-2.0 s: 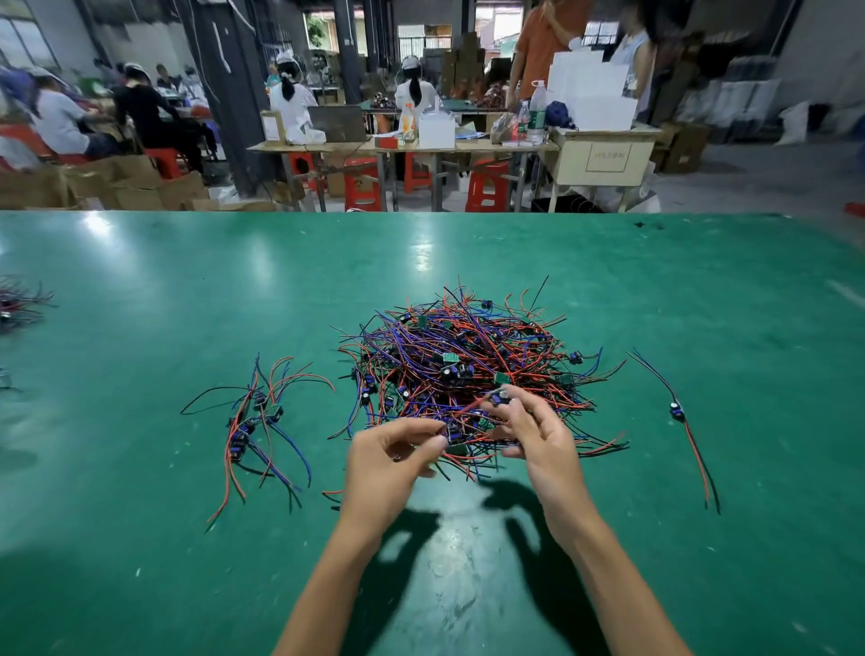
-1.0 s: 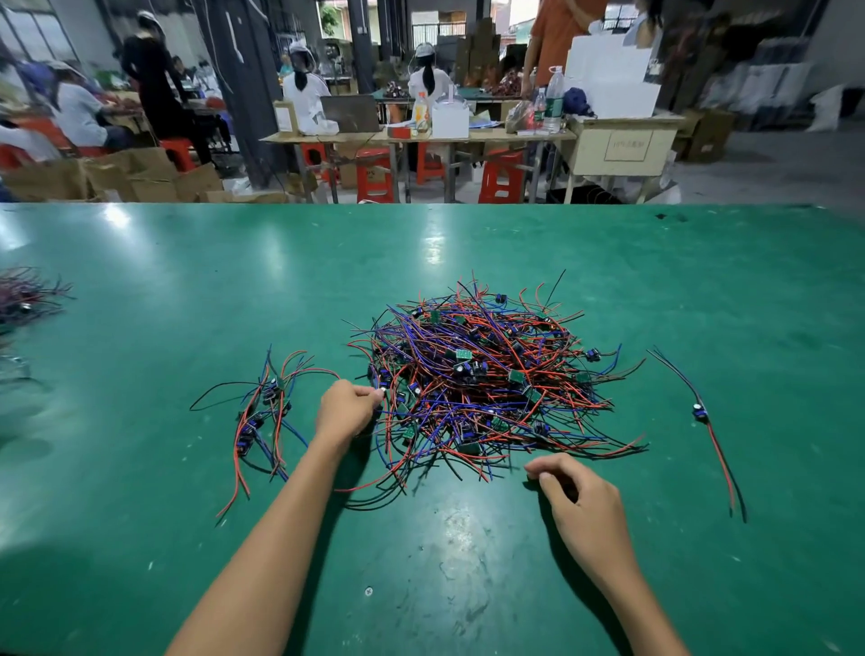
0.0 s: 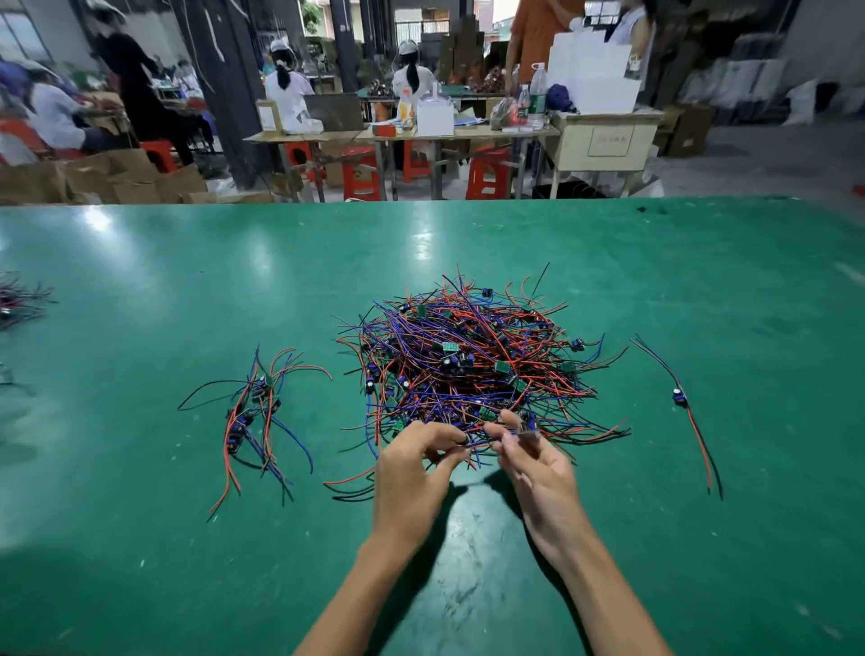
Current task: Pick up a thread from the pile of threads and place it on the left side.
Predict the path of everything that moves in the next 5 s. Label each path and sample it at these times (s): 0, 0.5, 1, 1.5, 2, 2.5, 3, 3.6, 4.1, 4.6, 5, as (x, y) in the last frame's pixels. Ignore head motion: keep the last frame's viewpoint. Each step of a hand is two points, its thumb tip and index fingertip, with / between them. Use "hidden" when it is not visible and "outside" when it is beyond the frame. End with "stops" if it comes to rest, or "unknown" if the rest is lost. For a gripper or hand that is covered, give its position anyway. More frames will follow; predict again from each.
small circuit module with colored wires: (527, 425) (515, 429) (511, 436) (487, 439) (296, 369) (413, 381) (259, 389) stops
loose blue wire: hidden hidden hidden hidden hidden hidden hidden (449, 439) (463, 415) (456, 412) (473, 399)
left hand: (467, 454)/(464, 441) (449, 466)/(448, 460) (443, 456)/(435, 455) (495, 449)/(500, 418) (313, 385)/(309, 371) (413, 398)/(430, 417) (276, 409)/(242, 397) (434, 417)/(426, 420) (451, 422)/(452, 433) (413, 412)/(413, 416) (449, 393)/(449, 396)
right hand: (502, 438)/(500, 415) (509, 443)/(510, 415) (520, 441)/(519, 418) (509, 449)/(509, 410) (478, 446)/(462, 431) (395, 481)/(368, 502) (514, 470)/(499, 463) (480, 442)/(487, 442) (485, 387)/(453, 400) (514, 415)/(511, 404) (510, 407)/(500, 406)

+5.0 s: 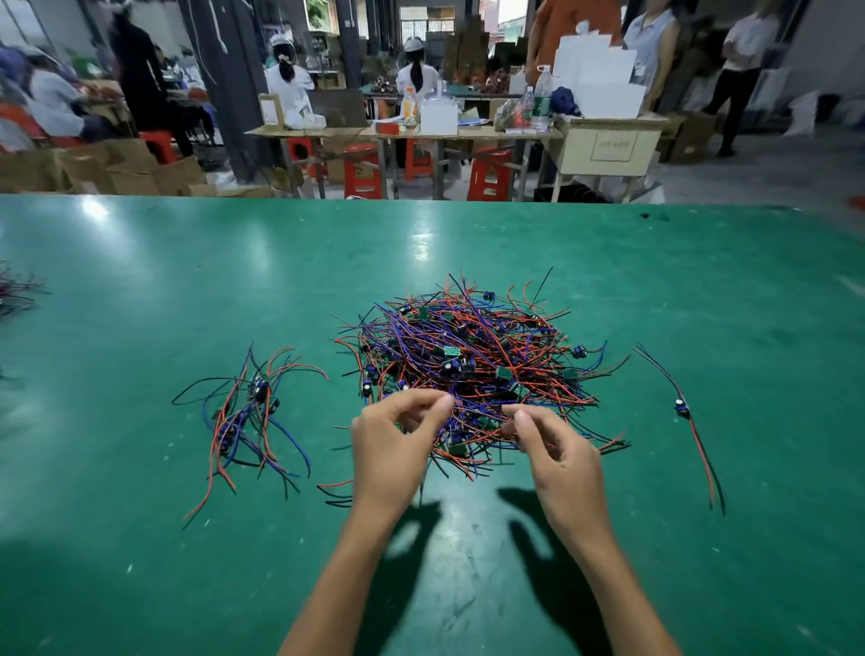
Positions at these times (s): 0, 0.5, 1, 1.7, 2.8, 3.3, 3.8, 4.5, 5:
loose blue wire: (476, 407) (283, 424) stops
small circuit module with colored wires: hidden (531, 439) (536, 433) (524, 434) (499, 493) (500, 504) (505, 507) (510, 513) (498, 495)
left hand: (451, 400)/(451, 403) (273, 413)/(254, 410) (530, 435)/(529, 415) (503, 447)/(508, 438) (507, 476)/(518, 463) (515, 474)/(530, 485) (514, 477)/(533, 489) (524, 490)/(535, 504) (516, 452)/(532, 458)
right hand: (513, 416)/(503, 414) (529, 444)/(532, 430) (550, 449)/(552, 420) (546, 448)/(540, 414) (520, 458)/(510, 451) (519, 461)/(516, 468) (521, 460)/(501, 462) (561, 425)/(546, 425) (567, 418)/(550, 413)

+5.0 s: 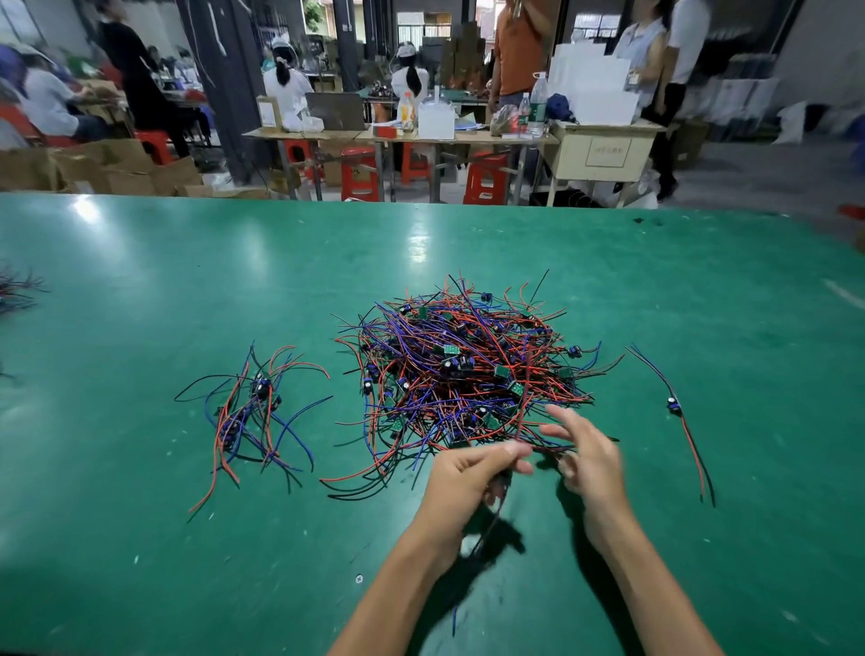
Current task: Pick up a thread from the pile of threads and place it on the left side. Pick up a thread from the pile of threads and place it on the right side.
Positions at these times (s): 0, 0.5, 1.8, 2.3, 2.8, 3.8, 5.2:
small circuit module with colored wires: (497, 487) (489, 438) (503, 496) (497, 507) (507, 501) (529, 469) (557, 455)
left hand: (515, 446)/(531, 451) (480, 425)/(486, 433) (515, 473)/(531, 478) (504, 474)/(513, 512) (518, 476)/(532, 488) (494, 479)/(504, 481) (467, 463)/(470, 456)
right hand: (564, 414)/(548, 409) (512, 432)/(504, 441) (510, 456)/(498, 458) (506, 457)/(490, 463) (537, 409)/(517, 417) (551, 431)/(536, 430) (594, 435)/(580, 448)

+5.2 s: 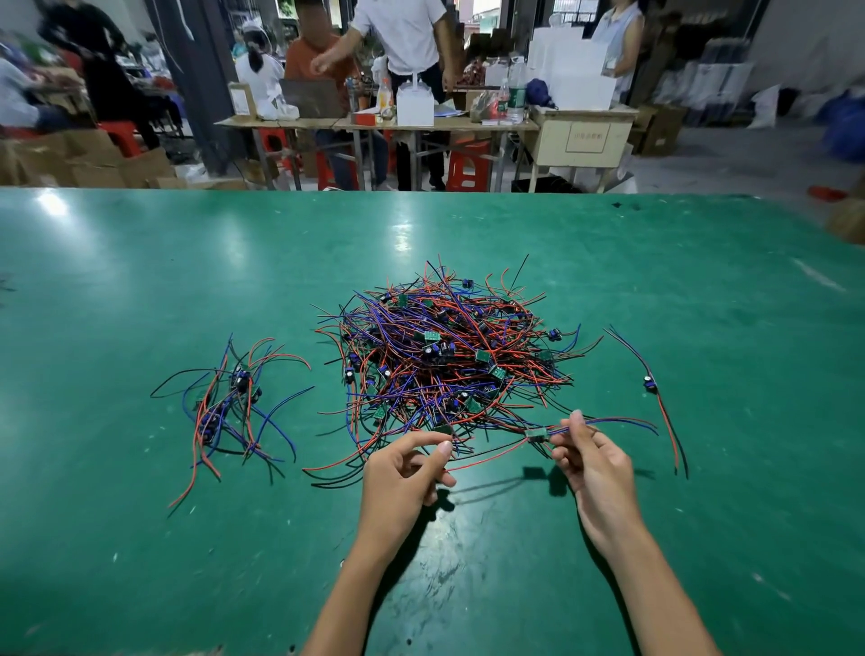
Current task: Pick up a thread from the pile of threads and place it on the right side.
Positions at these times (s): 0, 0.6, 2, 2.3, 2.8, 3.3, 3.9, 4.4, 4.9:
small circuit module with colored wires: (537, 434) (537, 440) (651, 373) stops
small circuit module with colored wires: hidden hidden (547, 359) (547, 354) (523, 342) (480, 400) (484, 440) (503, 434) (551, 416)
left hand: (450, 446)/(451, 439) (448, 449)/(449, 443) (398, 421)/(408, 422) (403, 424)/(413, 426) (476, 380)/(504, 392) (463, 381)/(476, 376) (431, 421)/(453, 419) (432, 433)/(441, 432) (474, 456)/(474, 445)
right hand: (572, 414)/(559, 427) (572, 420)/(558, 415) (561, 354)/(567, 351) (594, 342)/(595, 341) (556, 344)/(556, 343) (501, 425)/(504, 418) (510, 416)/(494, 420) (524, 412)/(515, 410) (538, 384)/(521, 382)

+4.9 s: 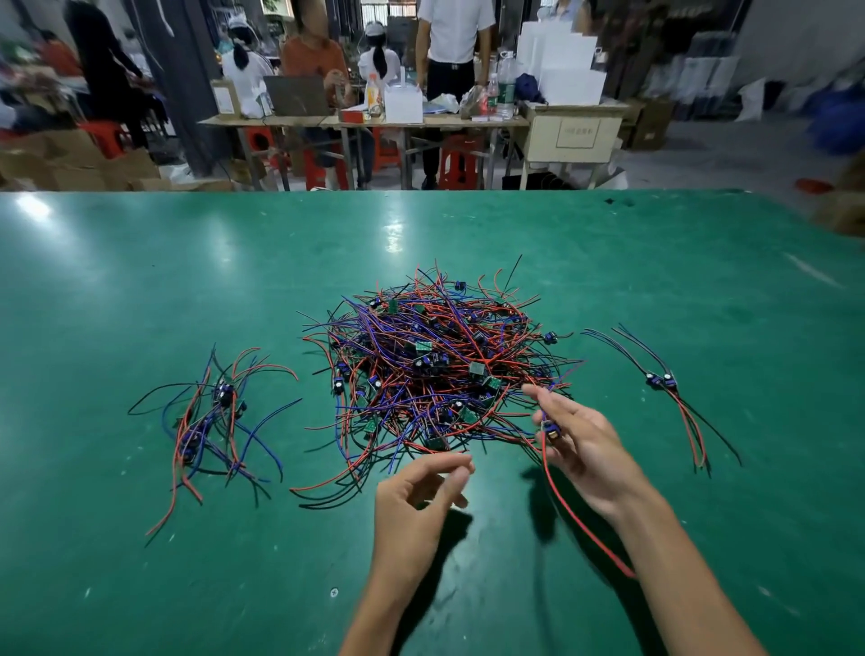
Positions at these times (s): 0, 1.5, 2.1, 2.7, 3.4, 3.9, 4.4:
small circuit module with colored wires: (550, 429) (491, 498) (447, 442) (498, 418) (473, 490) (478, 505) (486, 512)
left hand: (470, 473)/(470, 461) (496, 466)/(513, 479) (433, 422)/(438, 426) (462, 465)/(453, 446) (483, 464)/(501, 462) (487, 459)/(501, 491) (497, 476)/(511, 500)
right hand: (536, 395)/(517, 392) (518, 391)/(501, 391) (447, 472)/(453, 459) (508, 417)/(499, 425) (484, 452)/(474, 449) (490, 453)/(470, 455) (537, 406)/(511, 405)

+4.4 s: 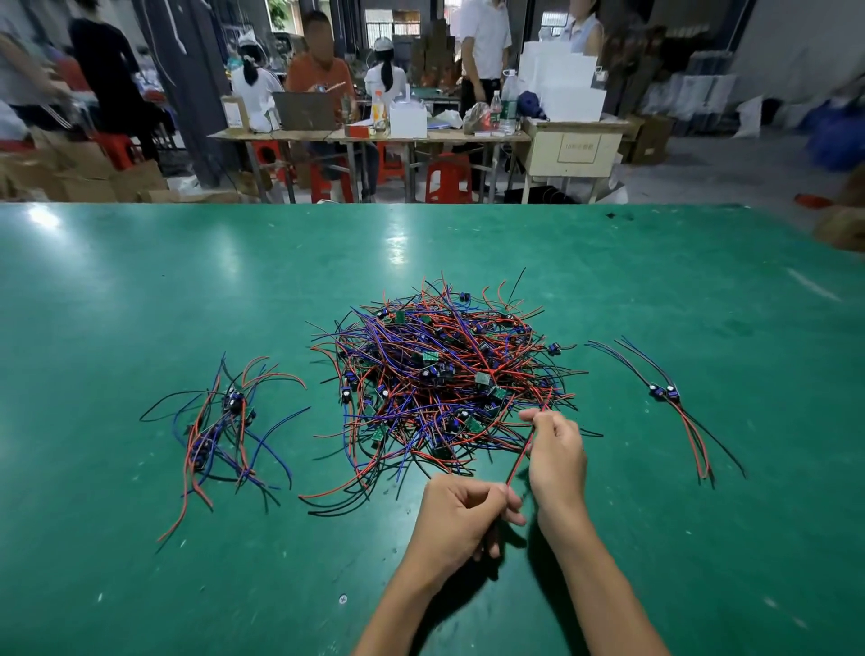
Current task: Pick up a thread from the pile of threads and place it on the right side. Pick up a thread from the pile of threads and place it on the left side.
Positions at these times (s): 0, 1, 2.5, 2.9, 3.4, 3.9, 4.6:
small circuit module with colored wires: (492, 521) (506, 481) (527, 490) (620, 391) (657, 407) (662, 395) (662, 395)
left hand: (503, 485)/(517, 509) (480, 500)/(482, 491) (485, 478)/(482, 459) (426, 457)/(442, 455) (438, 463)/(456, 468) (433, 457)/(449, 458) (433, 459)/(451, 461)
right hand: (542, 416)/(517, 415) (533, 448)/(527, 437) (533, 464)/(520, 458) (624, 386)/(617, 391) (633, 393)/(627, 384) (538, 386)/(542, 363) (495, 384)/(491, 365)

